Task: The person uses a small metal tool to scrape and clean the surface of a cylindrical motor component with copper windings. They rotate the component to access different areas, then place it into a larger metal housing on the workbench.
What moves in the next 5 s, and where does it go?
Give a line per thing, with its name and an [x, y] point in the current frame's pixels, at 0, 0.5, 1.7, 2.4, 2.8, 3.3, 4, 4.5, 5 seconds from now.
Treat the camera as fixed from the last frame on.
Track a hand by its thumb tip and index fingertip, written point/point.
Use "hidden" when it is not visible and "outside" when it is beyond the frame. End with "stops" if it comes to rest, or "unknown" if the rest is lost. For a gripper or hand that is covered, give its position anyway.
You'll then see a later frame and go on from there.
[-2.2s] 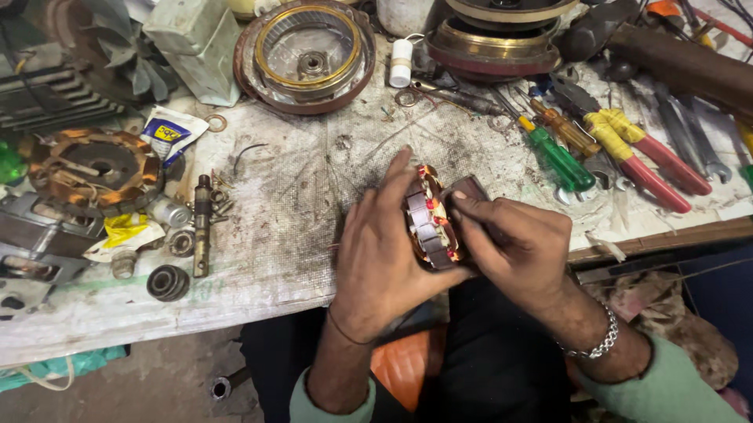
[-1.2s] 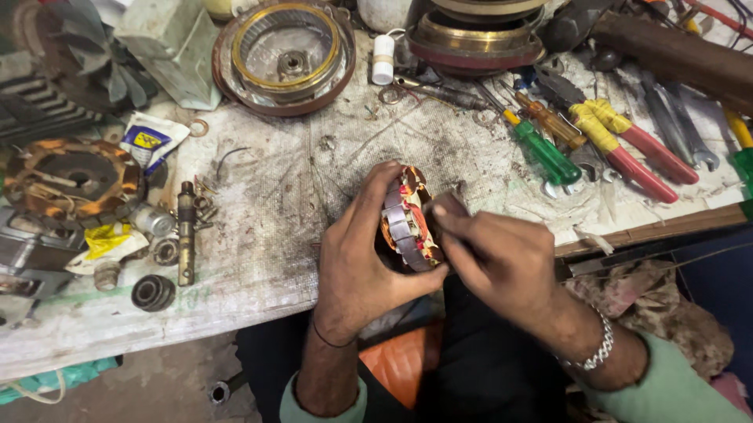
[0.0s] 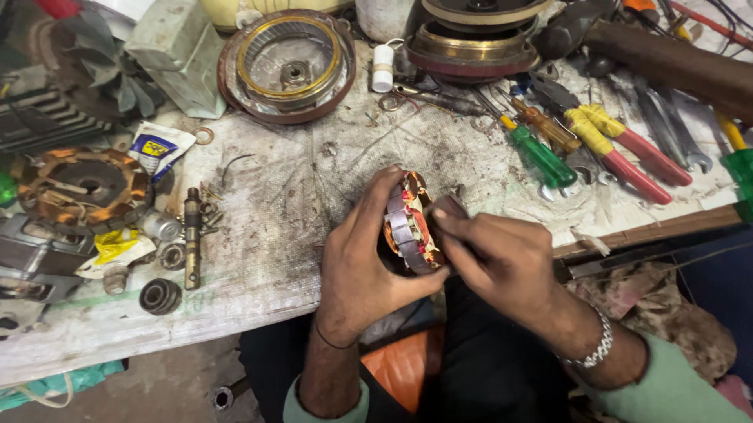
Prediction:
small dark piece of sandpaper: [448, 208] [442, 194] [448, 204] [450, 211] [451, 206] [452, 214] [449, 201] [448, 194] [451, 211]

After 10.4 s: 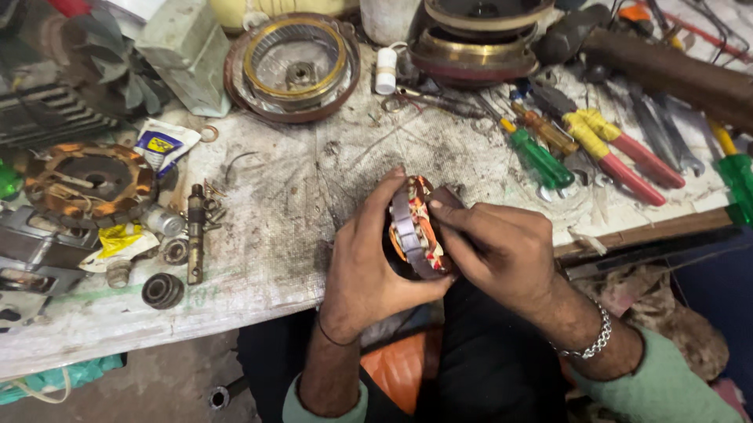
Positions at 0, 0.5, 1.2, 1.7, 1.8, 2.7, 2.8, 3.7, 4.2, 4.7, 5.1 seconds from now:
small dark piece of sandpaper: [446, 199] [457, 211] [451, 196] [450, 194] [451, 192] [449, 200] [445, 195] [450, 190] [455, 207] stops
left hand: [448, 272]/[398, 173] [447, 271]/[400, 165] [448, 270]/[397, 165] [456, 265]/[387, 161] [456, 256]/[395, 161] [448, 269]/[399, 165] [447, 269]/[400, 166] [455, 259]/[398, 165] [453, 269]/[404, 166] stops

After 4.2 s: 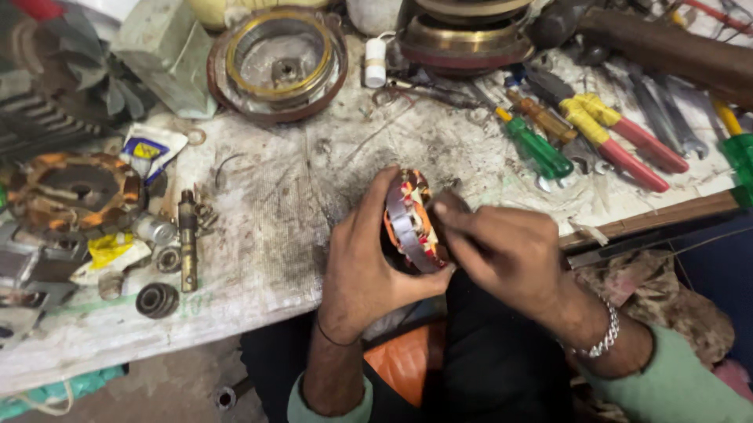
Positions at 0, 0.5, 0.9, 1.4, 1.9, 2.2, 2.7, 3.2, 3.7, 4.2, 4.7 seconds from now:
small dark piece of sandpaper: [449, 203] [449, 202] [449, 200] [445, 189] [442, 188] [443, 187] [454, 207] [447, 194] [452, 198] [450, 201] [455, 208]

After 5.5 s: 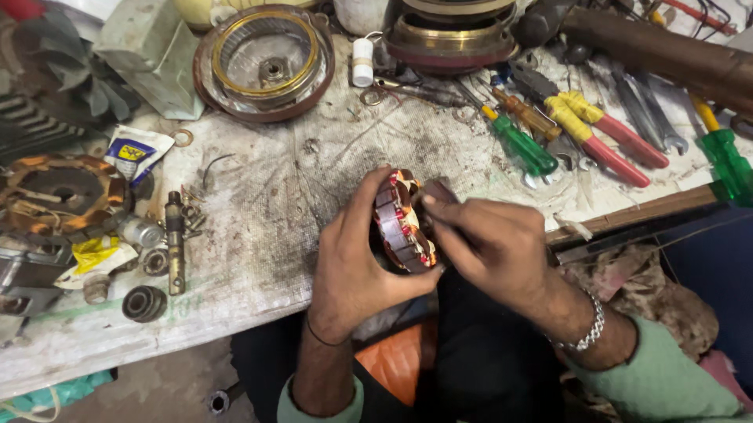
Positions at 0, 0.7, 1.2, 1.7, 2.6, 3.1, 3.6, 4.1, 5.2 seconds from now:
right hand: [439, 226]/[433, 204] [436, 223]/[430, 204] [435, 225]/[429, 205] [438, 225]/[433, 205] [435, 219]/[429, 202] [435, 223]/[429, 201] [433, 221]/[427, 201] [432, 212]/[425, 191] [431, 223]/[423, 197]

